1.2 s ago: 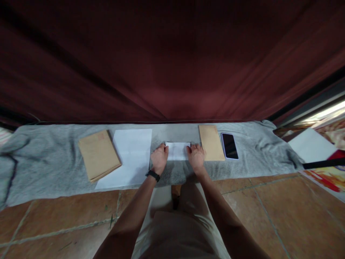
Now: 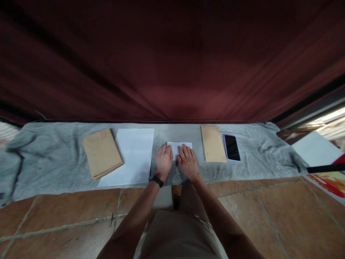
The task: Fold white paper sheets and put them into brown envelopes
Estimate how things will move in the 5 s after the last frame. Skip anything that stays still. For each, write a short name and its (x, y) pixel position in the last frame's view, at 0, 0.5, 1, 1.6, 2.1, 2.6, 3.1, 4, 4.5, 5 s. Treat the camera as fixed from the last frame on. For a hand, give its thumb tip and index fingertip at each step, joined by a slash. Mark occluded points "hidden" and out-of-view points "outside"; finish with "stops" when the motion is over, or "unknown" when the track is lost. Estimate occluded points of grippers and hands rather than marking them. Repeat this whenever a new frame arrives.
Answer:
left hand: (172, 151)/(172, 149) (180, 166)/(178, 155) (176, 167)/(177, 154) (175, 160)/(174, 149) (175, 153)/(172, 144) (171, 155)/(171, 145) (173, 154)/(171, 144) (172, 158)/(171, 149) (171, 159)/(170, 153) unknown

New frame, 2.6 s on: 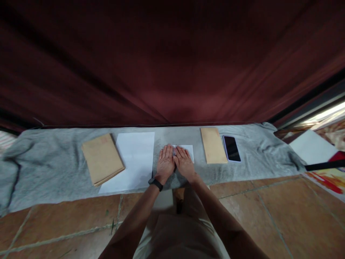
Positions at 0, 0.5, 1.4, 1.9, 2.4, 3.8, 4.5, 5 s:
folded white paper sheet: (181, 153) (180, 154) (180, 154) (181, 153) (180, 154) (179, 162) (179, 161) (182, 163)
left hand: (173, 158)/(172, 148) (175, 157)/(172, 147) (174, 161)/(172, 152) (173, 162)/(172, 156) unknown
right hand: (176, 157)/(176, 149) (183, 158)/(183, 149) (191, 160)/(191, 150) (191, 160)/(192, 150) (191, 162)/(191, 151) (183, 168)/(182, 158) (185, 167)/(184, 157) (189, 163)/(189, 154)

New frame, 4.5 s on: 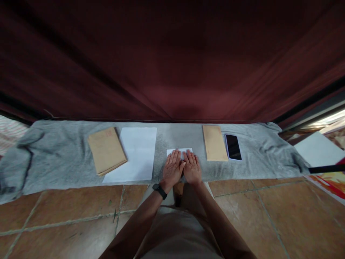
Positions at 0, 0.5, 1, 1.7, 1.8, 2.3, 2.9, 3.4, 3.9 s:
left hand: (183, 163)/(181, 152) (177, 162)/(174, 152) (182, 165)/(183, 154) (172, 166)/(173, 155) (170, 166)/(171, 154) (186, 172)/(186, 161) (173, 169)/(172, 157) (173, 169)/(172, 157) (180, 173)/(182, 162)
right hand: (185, 163)/(184, 153) (189, 159)/(190, 151) (184, 160)/(184, 151) (188, 161)/(191, 151) (188, 162)/(191, 151) (188, 162)/(191, 151) (187, 161)/(188, 151) (184, 161)/(186, 151) (189, 158)/(189, 150)

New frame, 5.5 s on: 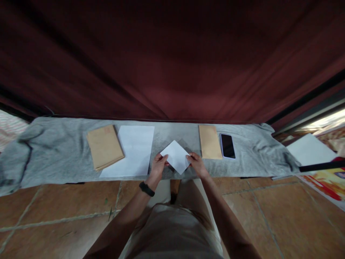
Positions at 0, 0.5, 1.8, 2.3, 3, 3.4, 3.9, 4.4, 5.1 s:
left hand: (170, 154)/(167, 155) (168, 154)/(164, 155) (167, 161)/(164, 157) (184, 166)/(182, 155) (171, 163)/(167, 153) (170, 163)/(165, 153) (168, 156)/(165, 149) unknown

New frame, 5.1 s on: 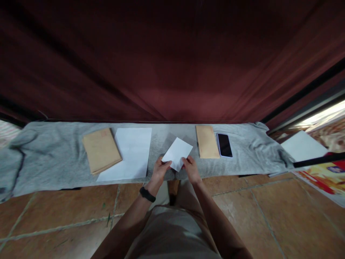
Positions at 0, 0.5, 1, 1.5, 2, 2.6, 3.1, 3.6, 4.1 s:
folded white paper sheet: (177, 154) (176, 158) (174, 166) (173, 179) (171, 172) (175, 162) (178, 152) (178, 154) (178, 155)
right hand: (183, 157)/(180, 157) (183, 159)/(181, 162) (181, 160)/(180, 165) (177, 167)/(180, 173) (183, 165)/(185, 170) (186, 166)/(182, 161) (186, 157)/(185, 157) (188, 156)/(189, 158) (183, 158)/(182, 149)

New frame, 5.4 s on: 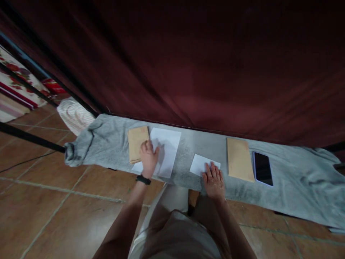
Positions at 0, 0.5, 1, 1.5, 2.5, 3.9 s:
folded white paper sheet: (204, 167) (204, 167) (204, 167) (205, 167) (212, 165) (212, 165)
brown envelope: (138, 142) (138, 141) (146, 139) (169, 153) (181, 160) (185, 170)
left hand: (158, 148)/(150, 142) (137, 150)/(130, 151) (146, 150)/(142, 152) (182, 161)/(176, 164) (190, 173)/(186, 167) (188, 182)/(195, 160)
right hand: (205, 175)/(206, 165) (204, 175)/(207, 165) (204, 175)/(206, 165) (207, 171)/(207, 164) (197, 168)/(194, 166) (202, 172)/(199, 171)

